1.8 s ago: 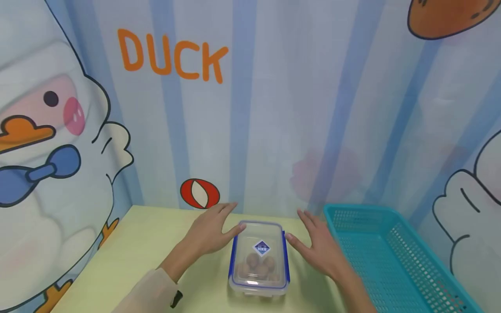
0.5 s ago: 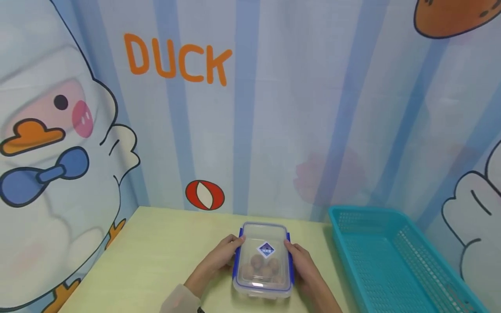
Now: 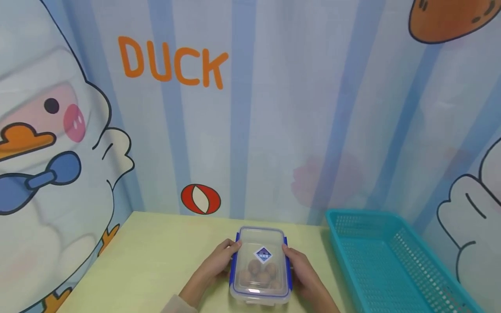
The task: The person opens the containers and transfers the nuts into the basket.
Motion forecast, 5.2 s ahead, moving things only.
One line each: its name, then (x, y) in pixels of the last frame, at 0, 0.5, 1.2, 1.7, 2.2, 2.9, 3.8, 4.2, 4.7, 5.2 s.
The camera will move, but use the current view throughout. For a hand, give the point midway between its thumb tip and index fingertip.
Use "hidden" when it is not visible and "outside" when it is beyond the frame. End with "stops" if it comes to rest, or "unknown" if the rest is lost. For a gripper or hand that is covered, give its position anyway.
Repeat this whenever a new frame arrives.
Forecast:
clear plastic lid with blue rim: (261, 262) (261, 261) (260, 261) (260, 262) (260, 262) (260, 262) (260, 262) (260, 261) (260, 258) (255, 250)
left hand: (242, 238) (241, 238) (240, 239) (241, 238) (241, 239) (235, 241) (240, 244) (240, 242) (239, 241) (232, 229)

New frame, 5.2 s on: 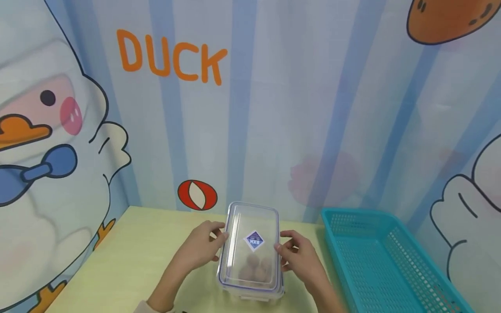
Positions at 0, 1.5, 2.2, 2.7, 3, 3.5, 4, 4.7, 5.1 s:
clear plastic lid with blue rim: (250, 246) (166, 240) (162, 261) (162, 266) stops
walnut: hidden (253, 261) (253, 261) (253, 261) (253, 261) (253, 261) (253, 261) (253, 257) (270, 240)
left hand: (228, 225) (147, 224) (147, 246) (148, 251) (146, 248) (193, 219) (231, 226) (236, 231) (236, 230)
right hand: (274, 232) (200, 230) (194, 251) (198, 262) (192, 254) (228, 232) (248, 241) (251, 246) (267, 234)

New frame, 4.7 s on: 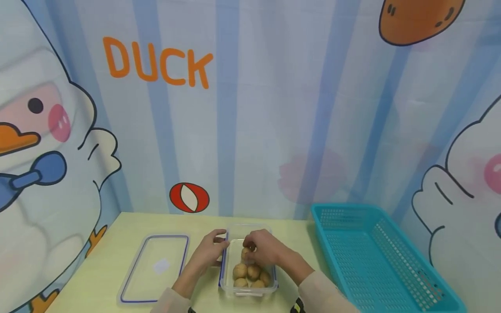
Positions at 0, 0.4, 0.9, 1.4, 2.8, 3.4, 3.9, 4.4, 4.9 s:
walnut: (247, 255) (261, 236) (319, 211) (327, 220) (335, 241) stops
walnut: (240, 271) (240, 271) (240, 271) (240, 271) (240, 271) (240, 271) (239, 265) (270, 226) (315, 211)
right hand: (244, 244) (259, 230) (312, 208) (319, 214) (254, 219) (237, 256) (238, 255) (268, 220) (310, 205)

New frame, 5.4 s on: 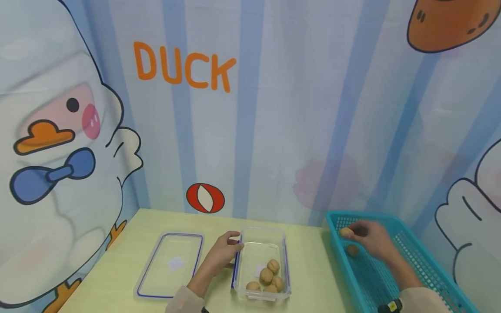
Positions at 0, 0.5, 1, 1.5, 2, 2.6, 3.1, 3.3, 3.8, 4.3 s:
walnut: (346, 233) (342, 237) (347, 261) stops
walnut: (273, 266) (273, 266) (273, 266) (273, 266) (273, 266) (273, 266) (273, 266) (272, 265) (269, 256) (283, 239)
right hand: (338, 225) (335, 229) (333, 226) (300, 212) (266, 230) (266, 250) (269, 254) (271, 254) (265, 249) (275, 232)

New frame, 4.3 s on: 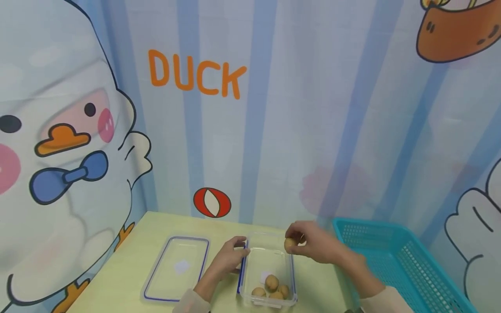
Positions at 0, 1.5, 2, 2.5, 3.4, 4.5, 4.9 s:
walnut: (290, 244) (351, 248) hidden hidden (351, 256) stops
walnut: (272, 283) (272, 283) (272, 283) (272, 283) (271, 282) (274, 263) (290, 238)
right hand: (283, 238) (340, 238) (338, 228) (295, 229) (266, 266) (269, 253) (285, 231)

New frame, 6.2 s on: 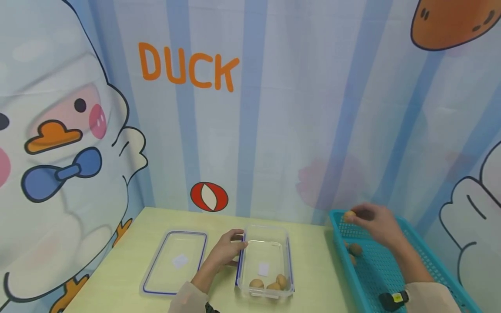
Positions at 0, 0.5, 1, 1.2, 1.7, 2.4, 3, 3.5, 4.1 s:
walnut: (349, 217) (349, 229) (348, 235) (348, 236) (345, 243) stops
right hand: (340, 210) (340, 221) (339, 227) (340, 225) (337, 203) (286, 213) (254, 245) (250, 265) (252, 273)

